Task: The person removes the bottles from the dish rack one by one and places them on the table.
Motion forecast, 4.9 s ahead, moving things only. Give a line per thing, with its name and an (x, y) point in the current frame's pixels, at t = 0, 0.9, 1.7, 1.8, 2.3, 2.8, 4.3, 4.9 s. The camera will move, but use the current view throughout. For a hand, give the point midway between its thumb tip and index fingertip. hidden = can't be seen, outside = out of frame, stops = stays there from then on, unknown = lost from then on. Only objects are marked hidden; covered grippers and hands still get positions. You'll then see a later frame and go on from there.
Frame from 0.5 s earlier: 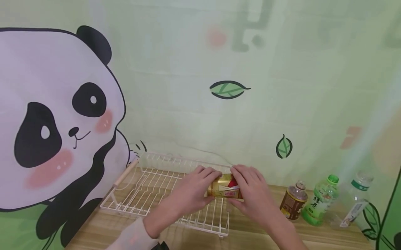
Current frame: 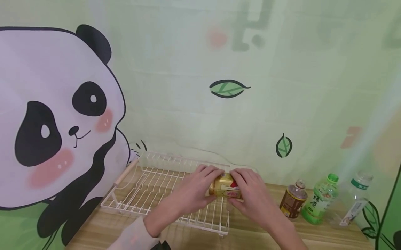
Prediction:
gold and red labeled bottle: (226, 185) (226, 182) (236, 179) (243, 179) (262, 177) (267, 182) (263, 192) (262, 193)
left hand: (217, 180) (218, 177) (215, 171) (211, 168) (196, 170) (196, 196) (206, 216) (207, 215)
right hand: (225, 182) (223, 180) (234, 177) (238, 176) (253, 173) (258, 174) (256, 183) (255, 185)

